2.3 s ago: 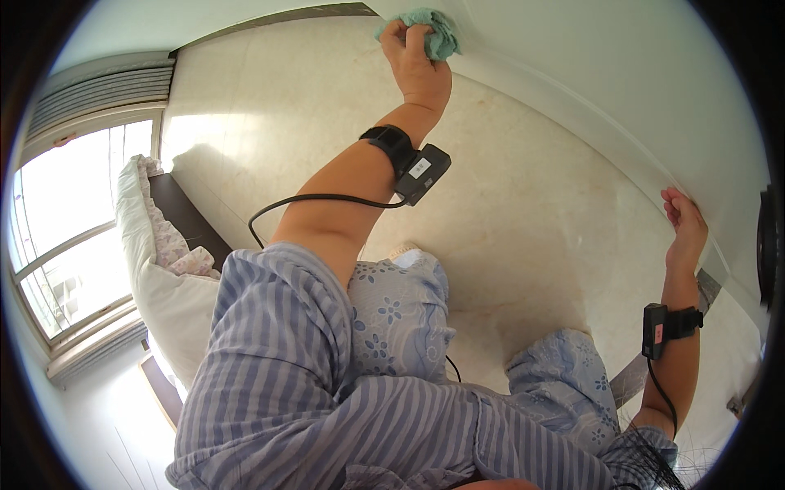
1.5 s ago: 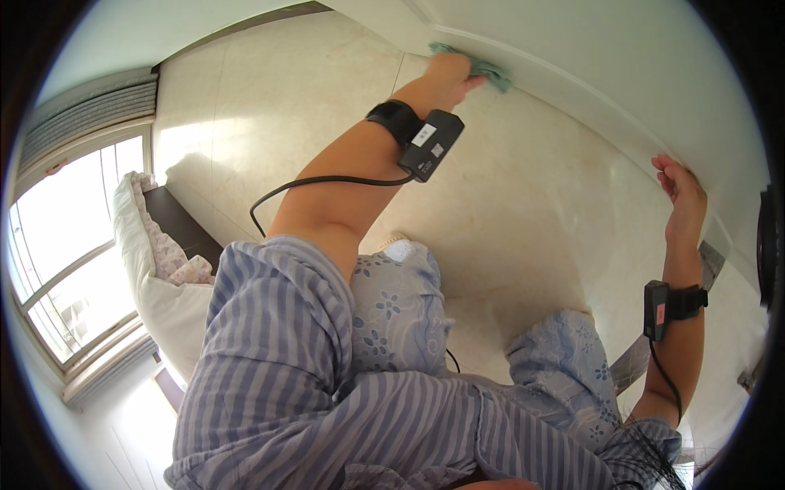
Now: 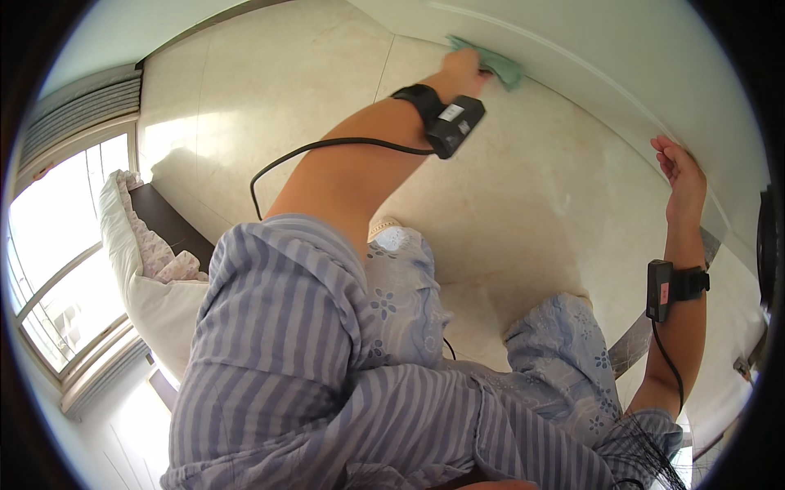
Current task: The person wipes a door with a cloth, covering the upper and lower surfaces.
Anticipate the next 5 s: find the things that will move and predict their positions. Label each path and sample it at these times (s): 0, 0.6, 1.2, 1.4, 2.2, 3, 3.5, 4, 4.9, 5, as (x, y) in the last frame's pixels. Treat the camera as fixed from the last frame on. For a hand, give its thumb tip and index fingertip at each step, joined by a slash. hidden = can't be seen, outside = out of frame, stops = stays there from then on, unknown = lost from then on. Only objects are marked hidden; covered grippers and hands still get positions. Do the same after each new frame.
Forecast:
green cleaning cloth: (488, 61) (385, 32) (393, 20) (376, 13) (555, 66) (564, 97) (604, 100) (602, 95) (716, 194) (718, 193)
left hand: (413, 44)/(411, 35) (384, 33)/(382, 32) (378, 13)/(385, 10) (362, 1)/outside (542, 44)/(549, 42) (556, 66)/(576, 79) (532, 54)/(537, 59) (484, 16)/(488, 25) (439, 2)/(454, 19) outside/(437, 16)
right hand: (646, 95)/(632, 86) (651, 108)/(638, 101) (640, 103)/(628, 97) (619, 123)/(610, 115) (595, 140)/(588, 130) (570, 152)/(580, 132) (631, 127)/(631, 111) (612, 107)/(620, 107) (728, 200)/(721, 190) (728, 201)/(720, 189)

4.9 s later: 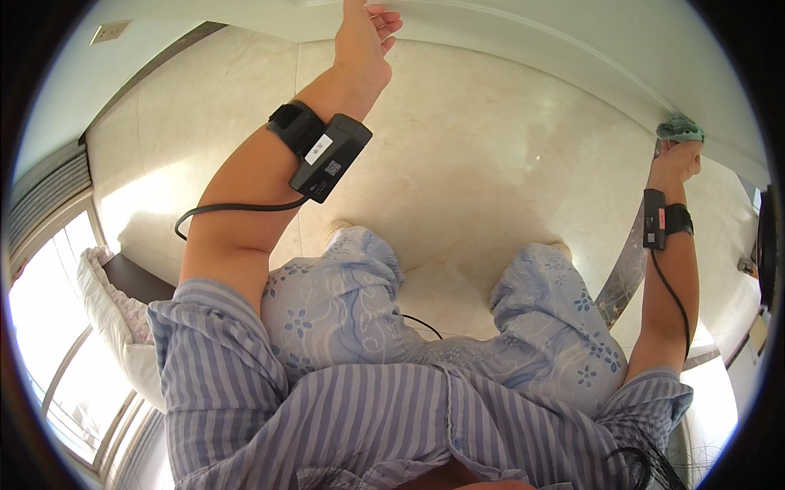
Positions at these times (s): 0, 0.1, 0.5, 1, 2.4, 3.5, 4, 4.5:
green cleaning cloth: (679, 131) (681, 130) (622, 84) (419, 25) (396, 22) (644, 92) (573, 56) (394, 13)
left hand: outside/(379, 12) outside/(363, 12) outside/(353, 8) outside/(350, 6) (317, 12)/(341, 20) (311, 20)/(327, 28) (363, 8)/(378, 18) (341, 12)/(364, 18)
right hand: (693, 135)/(684, 127) (693, 135)/(683, 125) (636, 92)/(626, 89) (433, 32)/(430, 31) (409, 23)/(399, 18) (644, 84)/(655, 96) (561, 55)/(601, 52) (400, 18)/outside

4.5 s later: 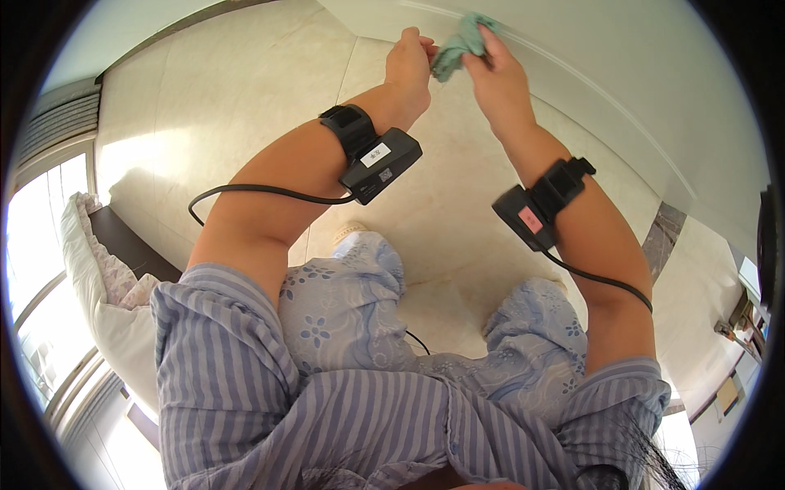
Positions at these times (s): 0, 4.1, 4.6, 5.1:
green cleaning cloth: (464, 43) (340, 18) (298, 13) (315, 18)
left hand: (414, 26)/(431, 38) (338, 37)/(344, 28) (293, 20)/(294, 19) (307, 17)/(310, 9)

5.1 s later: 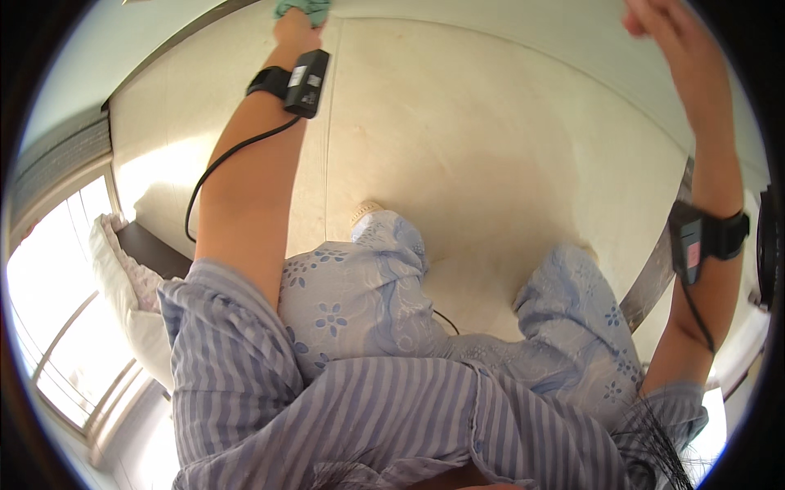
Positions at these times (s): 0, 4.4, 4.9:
green cleaning cloth: (303, 10) outside (381, 4)
left hand: (294, 10)/(296, 2) outside outside

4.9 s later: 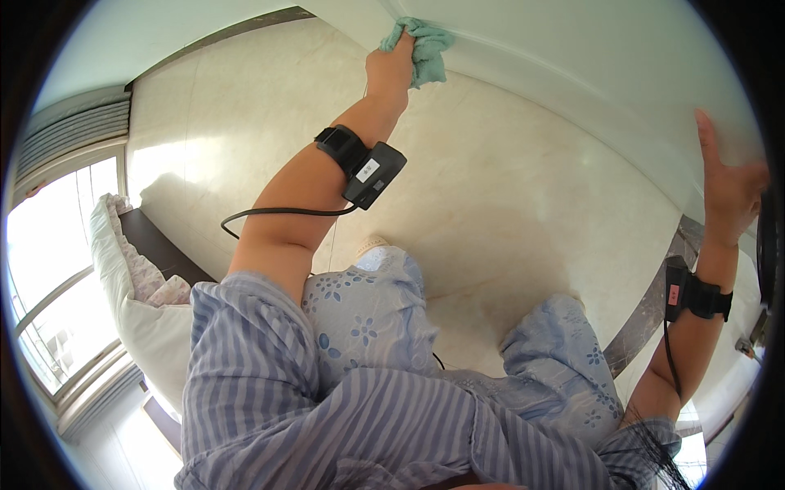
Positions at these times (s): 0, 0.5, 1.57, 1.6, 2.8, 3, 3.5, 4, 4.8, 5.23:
green cleaning cloth: (422, 49) (544, 99) (473, 89) (471, 85) (531, 79) (505, 72) (683, 191) (585, 102) (712, 222) (695, 212)
left hand: (412, 26)/(414, 40) (551, 105)/(539, 98) (461, 56)/(469, 72) (460, 52)/(467, 68) (496, 70)/(523, 107) (487, 74)/(516, 107) (484, 82)/(509, 114) (492, 88)/(516, 118) (498, 92)/(517, 121) (487, 90)/(510, 119)

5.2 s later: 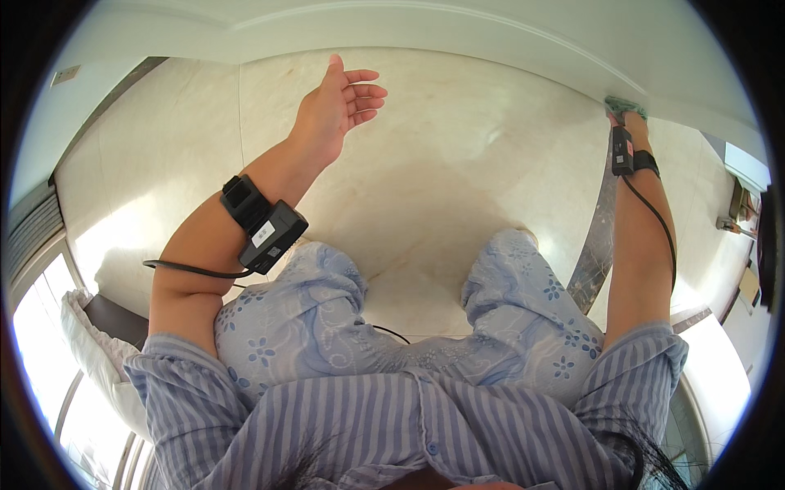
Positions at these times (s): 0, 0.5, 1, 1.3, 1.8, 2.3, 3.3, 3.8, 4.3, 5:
green cleaning cloth: (626, 109) (486, 59) (519, 69) (626, 116) (664, 115) (675, 107) (712, 78) (613, 62) hidden (552, 6)
left hand: (338, 55)/(376, 75) (348, 59)/(382, 79) (348, 60)/(383, 80) (350, 62)/(383, 82) (352, 62)/(383, 84) (351, 61)/(382, 85) (313, 29)/(354, 44) (142, 110)/(186, 96) (235, 138)/(288, 147) (219, 113)/(294, 124)
right hand: (616, 111)/(622, 114) (485, 53)/(474, 50) (501, 77)/(519, 75) (620, 121)/(621, 118) (649, 115)/(663, 115) unknown

